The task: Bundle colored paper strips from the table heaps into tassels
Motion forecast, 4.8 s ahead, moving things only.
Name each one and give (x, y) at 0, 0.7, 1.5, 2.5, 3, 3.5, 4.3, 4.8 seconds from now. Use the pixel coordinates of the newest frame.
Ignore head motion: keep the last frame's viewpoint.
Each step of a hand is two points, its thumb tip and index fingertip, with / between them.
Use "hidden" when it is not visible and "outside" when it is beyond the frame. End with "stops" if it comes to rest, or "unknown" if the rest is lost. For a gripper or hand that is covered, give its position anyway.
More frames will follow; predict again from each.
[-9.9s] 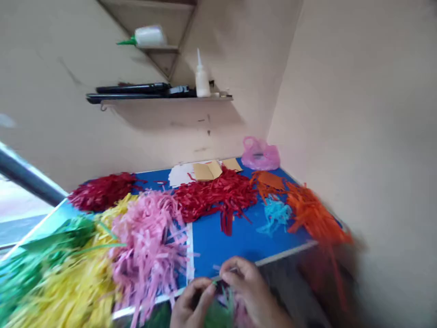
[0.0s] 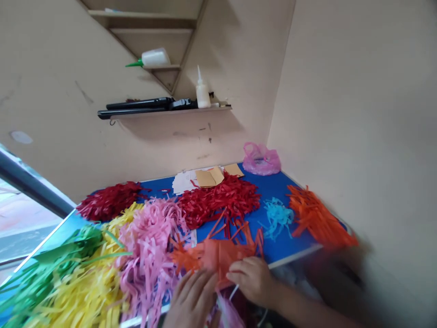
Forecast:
orange fringed paper tassel: (218, 257) (224, 251) (225, 254) (226, 250) (223, 249) (224, 249) (224, 246) (224, 249)
white string: (234, 293) (240, 282) (246, 272) hidden hidden hidden hidden hidden
left hand: (208, 309)/(212, 286) (209, 274)/(221, 257) (212, 258)/(212, 260) (216, 259)/(221, 258) (211, 256)/(219, 252) (210, 249)/(212, 253) (216, 252)/(220, 250) (217, 250)/(219, 254)
right hand: (235, 276)/(229, 277) (252, 251)/(247, 247) (239, 248)/(241, 256) (240, 255)/(233, 251) (235, 255)/(232, 250) (237, 240)/(241, 245) (234, 248)/(235, 247) (234, 255)/(233, 254)

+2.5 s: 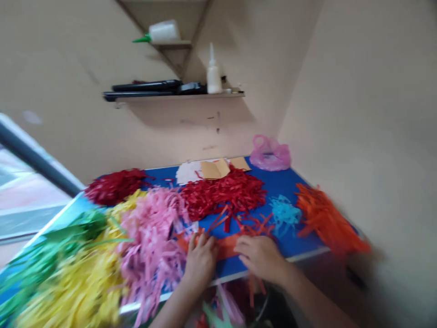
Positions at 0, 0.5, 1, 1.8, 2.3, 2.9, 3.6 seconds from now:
left hand: (216, 254)/(221, 254) (211, 251)/(219, 248) (210, 244)/(212, 248) (216, 247)/(220, 246) (217, 246)/(219, 250) (212, 249)/(213, 252) (219, 248)/(224, 249)
right hand: (240, 252)/(234, 248) (236, 252)/(233, 247) (238, 236)/(242, 242) (235, 244)/(236, 244) (234, 252)/(233, 251) (243, 241)/(245, 242) (232, 248)/(233, 249)

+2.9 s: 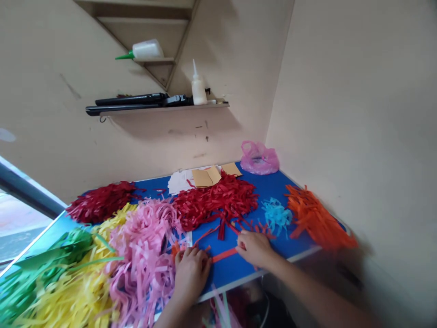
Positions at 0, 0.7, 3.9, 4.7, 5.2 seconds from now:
orange fringed paper tassel: (224, 254) (220, 250) (213, 312) outside outside
left hand: (208, 257)/(209, 260) (215, 256)/(220, 256) (198, 291)/(201, 284) (214, 306)/(216, 317) (217, 311)/(222, 312)
right hand: (239, 246)/(241, 247) (228, 254)/(230, 256) (240, 231)/(239, 231) (215, 305)/(219, 306) (221, 309)/(218, 309)

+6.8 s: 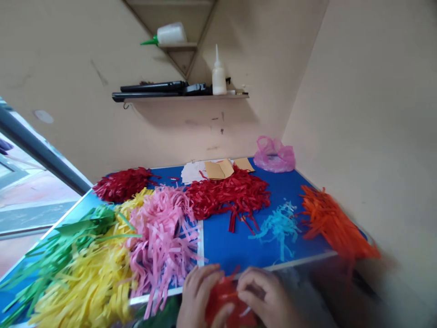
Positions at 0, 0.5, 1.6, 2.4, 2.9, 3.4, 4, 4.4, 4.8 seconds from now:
orange fringed paper tassel: (227, 301) (231, 309) (265, 321) (271, 325) (263, 321) (257, 317) (257, 317) hidden hidden
light blue paper tassel: (281, 225) (281, 225) (281, 225) (281, 225) (281, 225) (248, 253) (242, 272) (244, 306) (246, 308)
white string: (245, 312) hidden (290, 269) (243, 281) (356, 310) (267, 305) (259, 308) (287, 321) (283, 317)
left hand: (230, 304)/(226, 285) (229, 302)/(232, 303) (238, 288)/(239, 295) (252, 296)/(248, 296) unknown
right hand: (242, 293)/(242, 300) (236, 294)/(232, 300) (311, 284)/(298, 268) (253, 295)/(249, 283) (357, 256)/(342, 254) (267, 285)/(251, 276) (244, 283)/(245, 286) (245, 291)/(247, 300) (246, 287)/(248, 302)

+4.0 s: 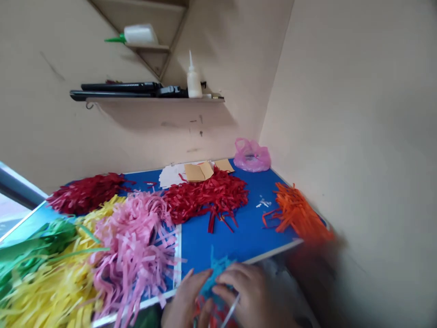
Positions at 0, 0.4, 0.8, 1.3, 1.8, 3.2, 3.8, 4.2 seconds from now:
light blue paper tassel: (217, 278) (218, 314) (220, 315) (213, 308) outside (220, 319) hidden hidden
white string: (230, 312) (254, 319) (252, 316) (237, 304) (212, 280) (219, 259) (247, 260) (242, 252)
right hand: (216, 289)/(217, 291) (215, 296)/(219, 306) (218, 293)/(220, 308) (214, 281)/(212, 282) (215, 284)/(216, 310) (233, 265)/(235, 278) (206, 209)/(208, 209) (210, 200)/(212, 198)

